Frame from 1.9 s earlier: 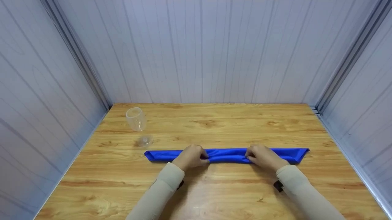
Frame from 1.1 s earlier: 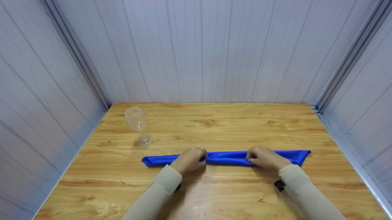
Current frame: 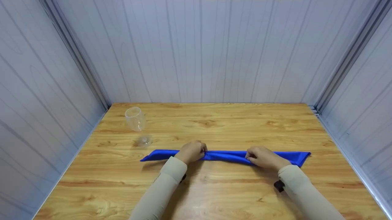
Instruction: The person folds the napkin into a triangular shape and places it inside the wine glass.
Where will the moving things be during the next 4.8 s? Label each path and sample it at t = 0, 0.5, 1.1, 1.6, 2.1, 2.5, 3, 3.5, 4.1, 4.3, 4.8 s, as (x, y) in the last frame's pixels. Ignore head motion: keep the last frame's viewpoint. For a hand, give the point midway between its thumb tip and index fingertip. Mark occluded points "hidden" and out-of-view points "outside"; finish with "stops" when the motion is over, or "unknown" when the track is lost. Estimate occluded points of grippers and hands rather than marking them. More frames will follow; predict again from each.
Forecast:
left hand: (203, 151) (203, 152) (203, 152) (203, 152) (202, 151) (202, 151) (211, 149) (217, 152) stops
right hand: (245, 158) (245, 158) (246, 162) (246, 155) (246, 152) (246, 153) (247, 152) (246, 153) (239, 153) (235, 155) (235, 154)

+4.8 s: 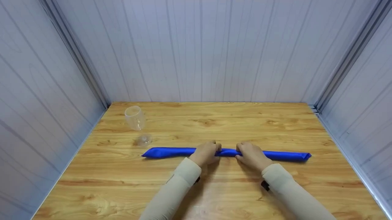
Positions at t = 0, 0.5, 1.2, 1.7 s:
left hand: (218, 154) (219, 150) (218, 147) (219, 143)

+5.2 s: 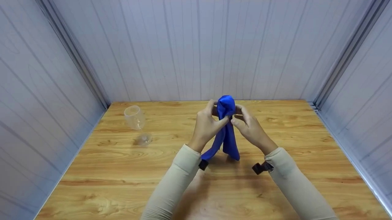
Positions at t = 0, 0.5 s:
right hand: (228, 111) (219, 120)

